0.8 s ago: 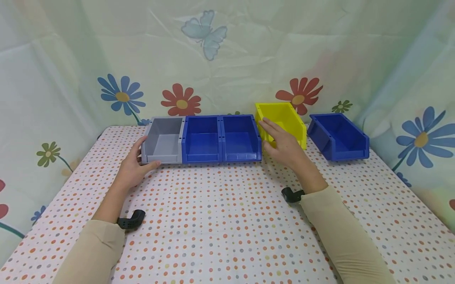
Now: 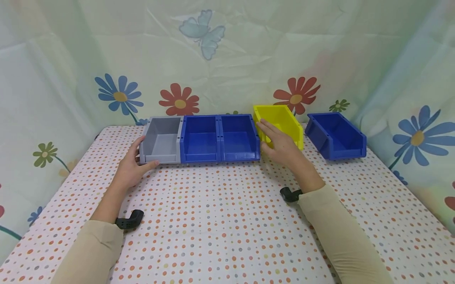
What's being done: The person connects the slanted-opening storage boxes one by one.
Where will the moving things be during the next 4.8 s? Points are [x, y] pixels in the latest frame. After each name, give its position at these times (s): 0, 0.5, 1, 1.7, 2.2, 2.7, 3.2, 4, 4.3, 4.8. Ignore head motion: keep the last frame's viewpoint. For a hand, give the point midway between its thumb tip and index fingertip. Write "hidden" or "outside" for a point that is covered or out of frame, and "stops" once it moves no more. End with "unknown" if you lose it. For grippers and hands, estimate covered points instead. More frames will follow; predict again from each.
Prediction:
yellow storage box: [279, 127] [277, 130] [276, 132] stops
right hand: [270, 133] [269, 136] [268, 137] [268, 140] [267, 141] [267, 140] [276, 133] [294, 126] [305, 123] [324, 120]

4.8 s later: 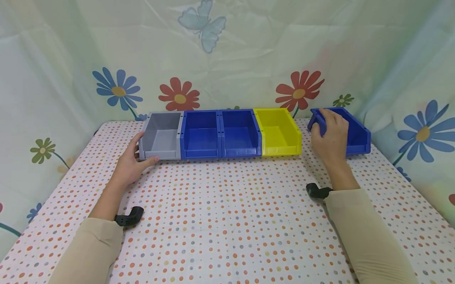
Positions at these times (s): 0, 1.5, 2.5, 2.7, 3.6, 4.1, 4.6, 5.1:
blue storage box: [341, 131] [339, 132] [336, 131] [335, 130] [336, 129] [335, 127] [331, 121] [329, 115]
right hand: [328, 115] [376, 126] [375, 132] [374, 132] [373, 132] [373, 130] [370, 125] [369, 118]

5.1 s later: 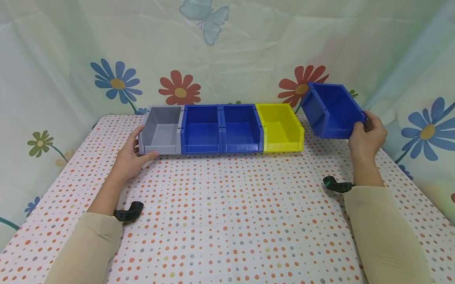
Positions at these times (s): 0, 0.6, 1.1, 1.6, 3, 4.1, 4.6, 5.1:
blue storage box: [332, 111] [324, 113] [324, 113] [323, 112] [323, 116] [322, 117] [321, 119] [320, 121]
right hand: [373, 116] [365, 115] [364, 114] [365, 112] [330, 111] [317, 120] [316, 122] [315, 124]

